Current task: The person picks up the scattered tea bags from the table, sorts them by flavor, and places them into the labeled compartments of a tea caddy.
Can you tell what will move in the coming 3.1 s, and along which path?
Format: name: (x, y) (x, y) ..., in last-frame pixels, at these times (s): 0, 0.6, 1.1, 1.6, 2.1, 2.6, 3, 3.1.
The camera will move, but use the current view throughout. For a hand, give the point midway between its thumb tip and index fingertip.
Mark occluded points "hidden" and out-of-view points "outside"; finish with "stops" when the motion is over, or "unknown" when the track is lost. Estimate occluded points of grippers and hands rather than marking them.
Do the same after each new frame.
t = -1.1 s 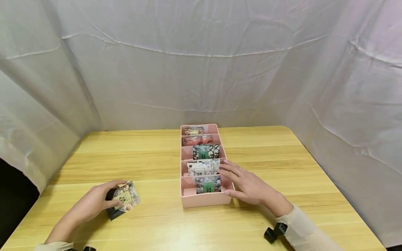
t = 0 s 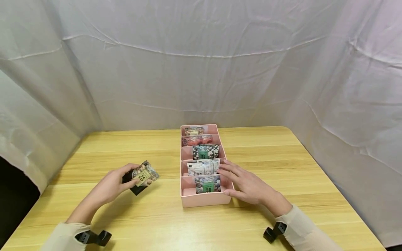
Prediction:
yellow and black tea bag packet: (142, 177) (153, 169) (162, 164) (168, 149) (171, 138) (175, 130) (178, 127) hidden
left hand: (142, 173) (153, 167) (162, 161) (168, 146) (169, 134) (172, 123) (175, 120) unknown

